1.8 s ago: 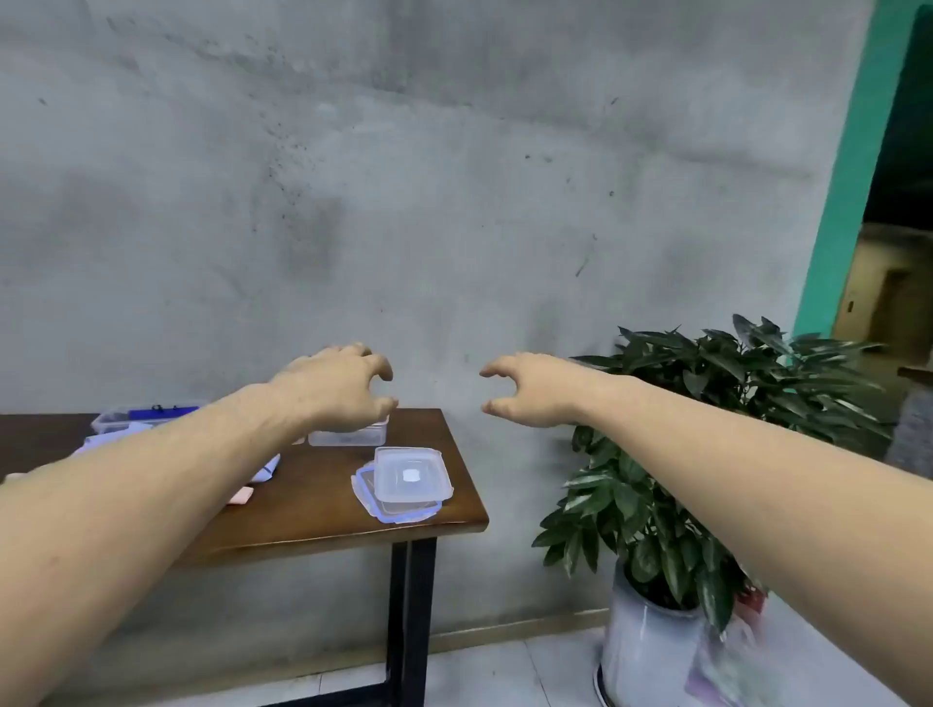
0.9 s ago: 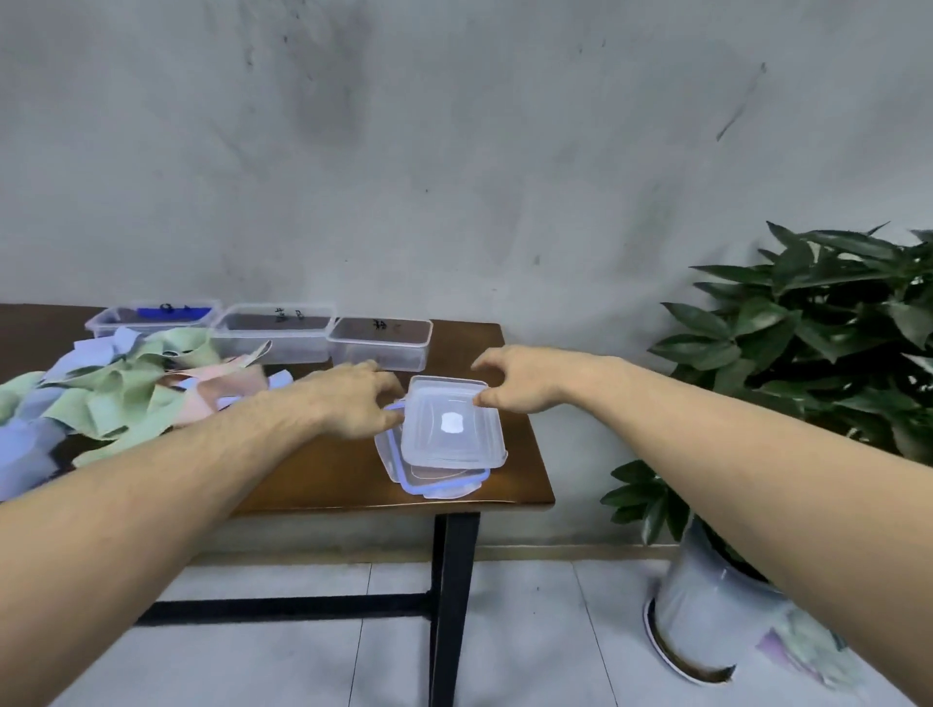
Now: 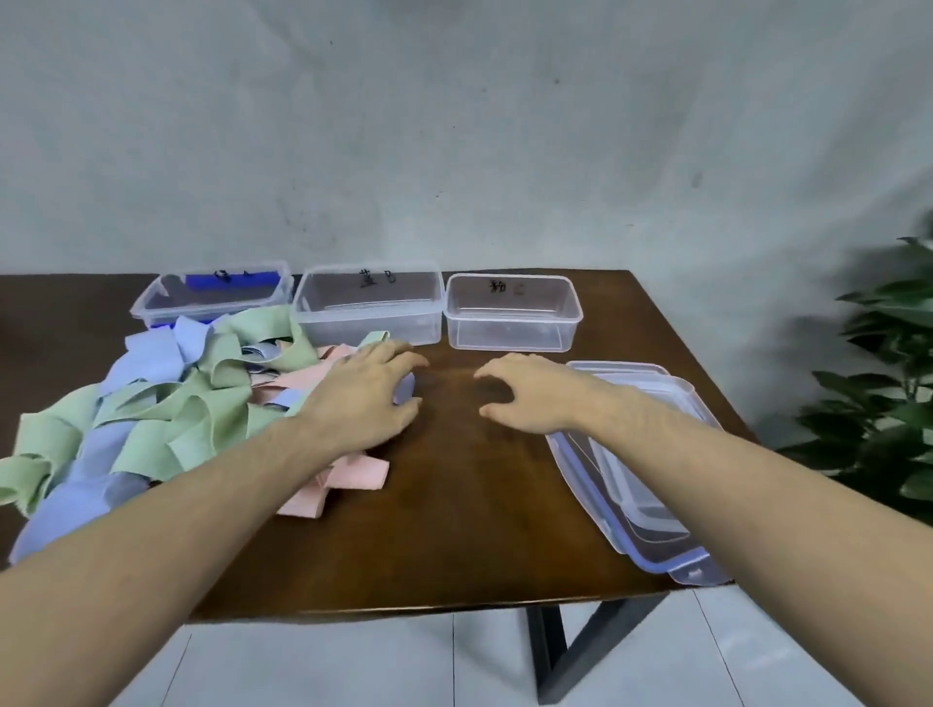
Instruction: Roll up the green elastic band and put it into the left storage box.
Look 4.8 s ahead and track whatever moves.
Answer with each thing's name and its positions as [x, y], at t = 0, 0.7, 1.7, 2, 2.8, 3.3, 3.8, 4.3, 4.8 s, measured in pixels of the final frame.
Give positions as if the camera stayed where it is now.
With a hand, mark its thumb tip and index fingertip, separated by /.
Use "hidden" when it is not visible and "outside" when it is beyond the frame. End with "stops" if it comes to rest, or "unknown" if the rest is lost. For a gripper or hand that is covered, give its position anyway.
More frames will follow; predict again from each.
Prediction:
green elastic band: [375, 341] [271, 454] [186, 372] [260, 299] [419, 487] [430, 491] [435, 463] [418, 375] [437, 384]
left hand: [418, 399]/[427, 359] [364, 364]/[348, 376] [276, 245]/[298, 204] [310, 148]/[353, 155] [396, 350]/[409, 340] [425, 455]/[426, 446] [430, 459]/[435, 444] [433, 319]/[458, 327] [435, 304]/[440, 284]
right hand: [477, 404]/[471, 370] [399, 362]/[395, 342] [322, 301]/[271, 277] [303, 196]/[294, 215] [446, 398]/[436, 393] [445, 503]/[462, 485] [453, 450]/[455, 436] [445, 296]/[461, 240] [419, 404]/[424, 404]

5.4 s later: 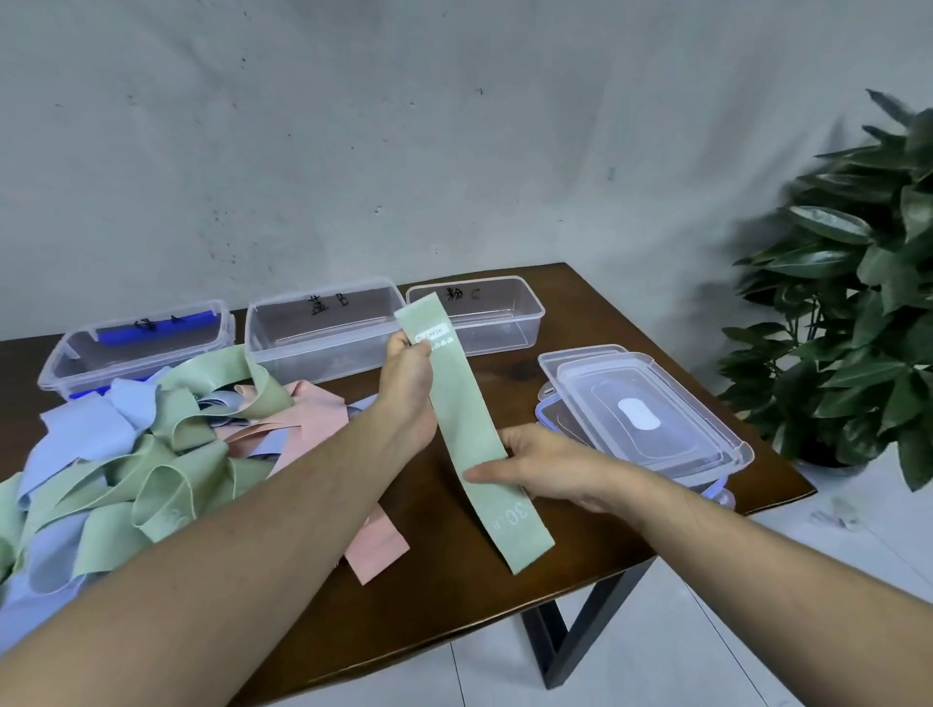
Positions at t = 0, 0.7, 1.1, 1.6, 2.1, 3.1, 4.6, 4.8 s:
green elastic band: [469, 430] [493, 452] [491, 449] [491, 454] [492, 451] [493, 458] stops
left hand: [430, 345]/[431, 330] [456, 372]/[444, 346] [493, 473]/[504, 455] [514, 552]/[515, 533] [500, 548]/[510, 542] [507, 560]/[514, 556] [510, 550]/[512, 545] [505, 563]/[508, 548]
right hand: [464, 465]/[462, 461] [506, 485]/[510, 444] [518, 508]/[499, 485] [535, 550]/[517, 530] [531, 540]/[522, 536] [534, 563]/[512, 548] [533, 544]/[526, 545] [530, 543]/[524, 542]

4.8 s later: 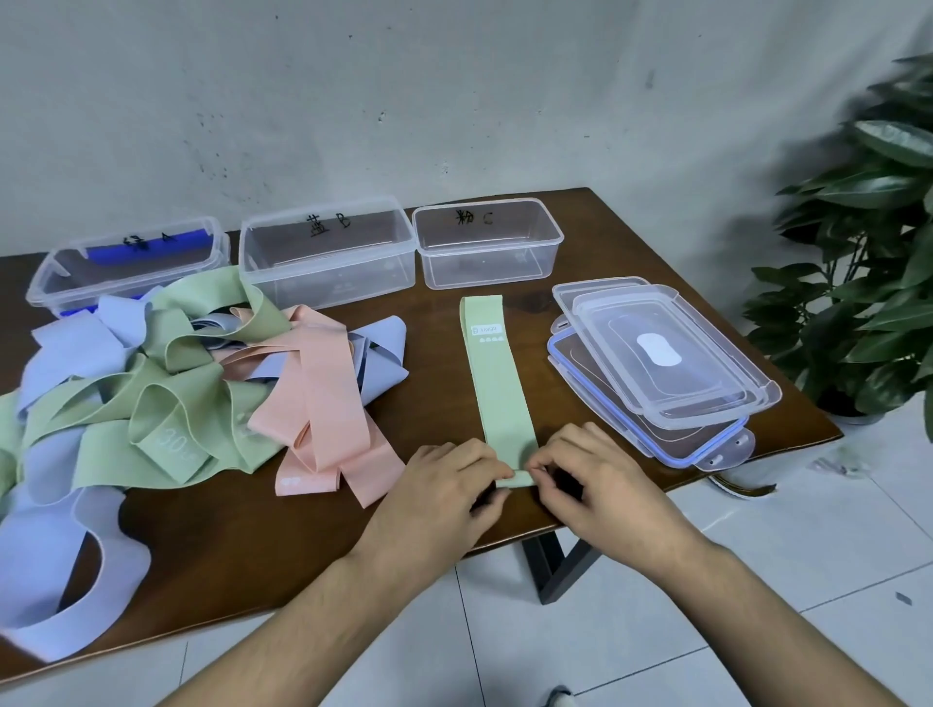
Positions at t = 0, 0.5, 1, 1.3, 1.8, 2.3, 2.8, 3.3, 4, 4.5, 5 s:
green elastic band: [497, 391] [496, 385] [496, 384] [497, 381] [496, 379] [500, 402] [499, 398] [497, 392] [497, 385] [503, 412] [501, 408]
left hand: [508, 493]/[512, 478] [505, 473]/[510, 464] [500, 459]/[506, 455] [505, 470]/[508, 457] [504, 460]/[507, 442] [512, 488]/[513, 470] [504, 491]/[512, 467] [503, 472]/[509, 448] [500, 456]/[504, 426] [500, 494]/[505, 466] [498, 471]/[504, 448]
right hand: [534, 475]/[528, 474] [522, 476]/[513, 464] [528, 466]/[517, 452] [528, 459]/[516, 445] [524, 459]/[509, 443] [529, 490]/[515, 470] [527, 473]/[512, 461] [523, 468]/[512, 447] [520, 455]/[507, 429] [526, 486]/[510, 462] [521, 478]/[506, 452]

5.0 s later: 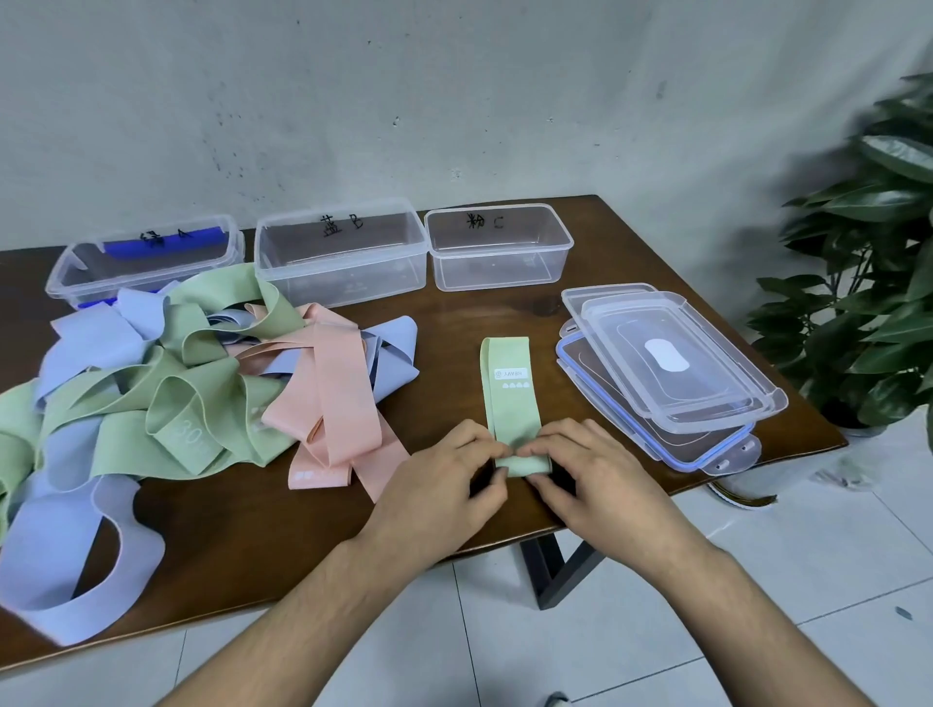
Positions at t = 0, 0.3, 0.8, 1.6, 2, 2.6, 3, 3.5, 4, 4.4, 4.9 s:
green elastic band: [512, 408] [511, 404] [511, 398] [510, 429] [508, 422] [508, 416] [508, 411] [507, 407] [510, 434] stops
left hand: [508, 470]/[513, 448] [505, 468]/[513, 445] [508, 456]/[514, 428] [512, 487]/[513, 457] [511, 473]/[517, 443] [506, 461]/[512, 434] [505, 452]/[510, 423] [503, 440]/[506, 410] [506, 470]/[508, 437] [505, 468]/[508, 434] [503, 447]/[505, 417]
right hand: [531, 478]/[516, 451] [529, 465]/[513, 437] [531, 454]/[516, 424] [534, 485]/[518, 454] [529, 473]/[513, 447] [527, 462]/[514, 434] [522, 455]/[506, 409] [521, 438]/[508, 409] [524, 464]/[509, 434] [522, 461]/[510, 434] [519, 457]/[509, 427]

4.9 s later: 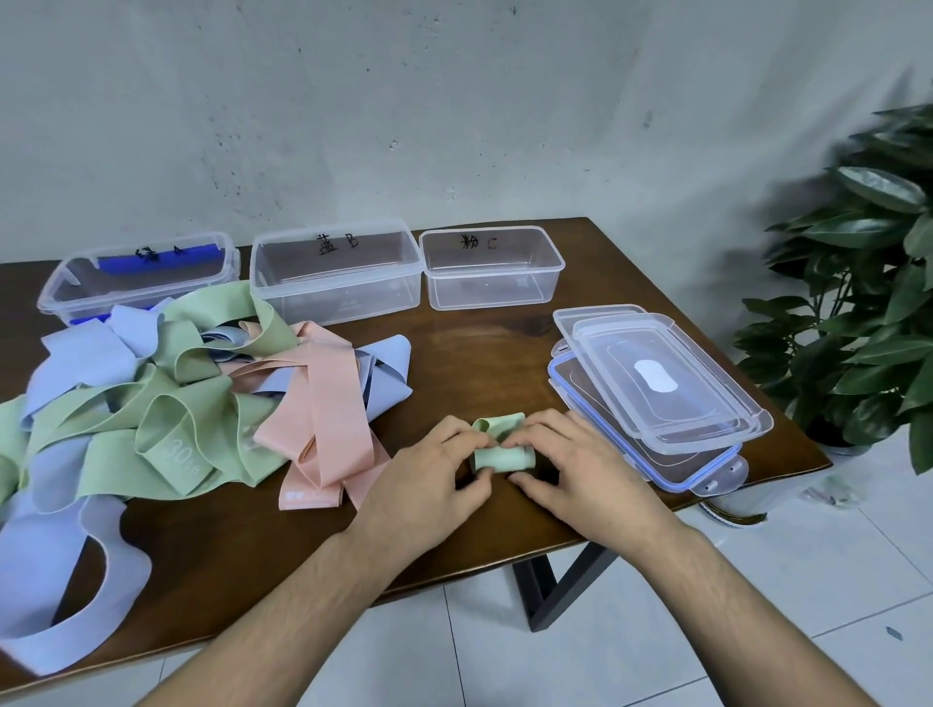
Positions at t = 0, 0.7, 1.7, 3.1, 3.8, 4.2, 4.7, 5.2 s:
green elastic band: [503, 448] [500, 438] [494, 414] [540, 343] [439, 293] [311, 275] [183, 252] [105, 241]
left hand: [495, 467]/[498, 437] [488, 450]/[493, 420] [490, 400]/[502, 399] [545, 339]/[560, 340] [434, 295]/[446, 297] [309, 287]/[307, 269] [182, 268]/[148, 202] [67, 251]/[39, 193]
right hand: [511, 477]/[502, 447] [507, 456]/[503, 430] [482, 465]/[487, 364] [522, 380]/[517, 312] [421, 324]/[415, 256] [330, 284]/[321, 250] [196, 268]/[185, 239] [103, 253]/[92, 232]

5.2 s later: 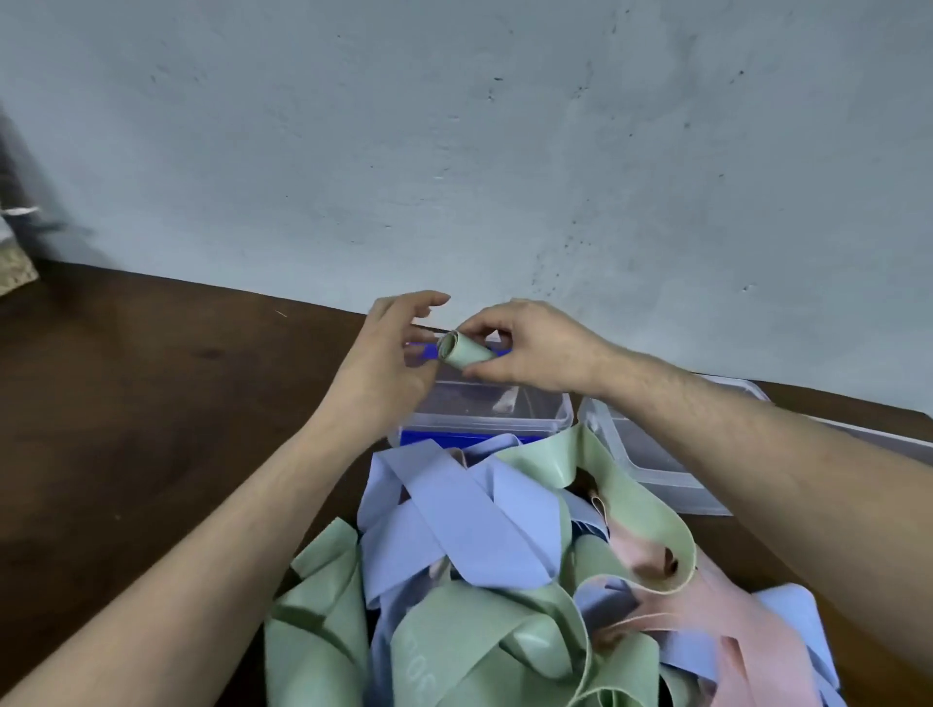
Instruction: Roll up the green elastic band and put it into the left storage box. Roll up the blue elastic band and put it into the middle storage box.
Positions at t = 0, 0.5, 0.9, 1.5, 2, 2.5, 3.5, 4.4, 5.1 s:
green elastic band: [465, 350] [414, 376] [408, 376] [416, 371] [425, 374] stops
blue elastic band: [459, 513] [459, 513] [459, 513] [459, 513] [459, 513] [539, 481] outside outside outside
left hand: [438, 360]/[450, 298] [395, 337]/[402, 339] [397, 343]/[402, 335] [396, 340]/[394, 332] [426, 377]/[430, 363] [589, 538]/[561, 454] outside outside outside
right hand: [468, 369]/[455, 336] [420, 391]/[410, 367] [406, 375]/[409, 354] [416, 375]/[414, 343] [476, 381]/[472, 381] [555, 467]/[564, 484] outside outside outside

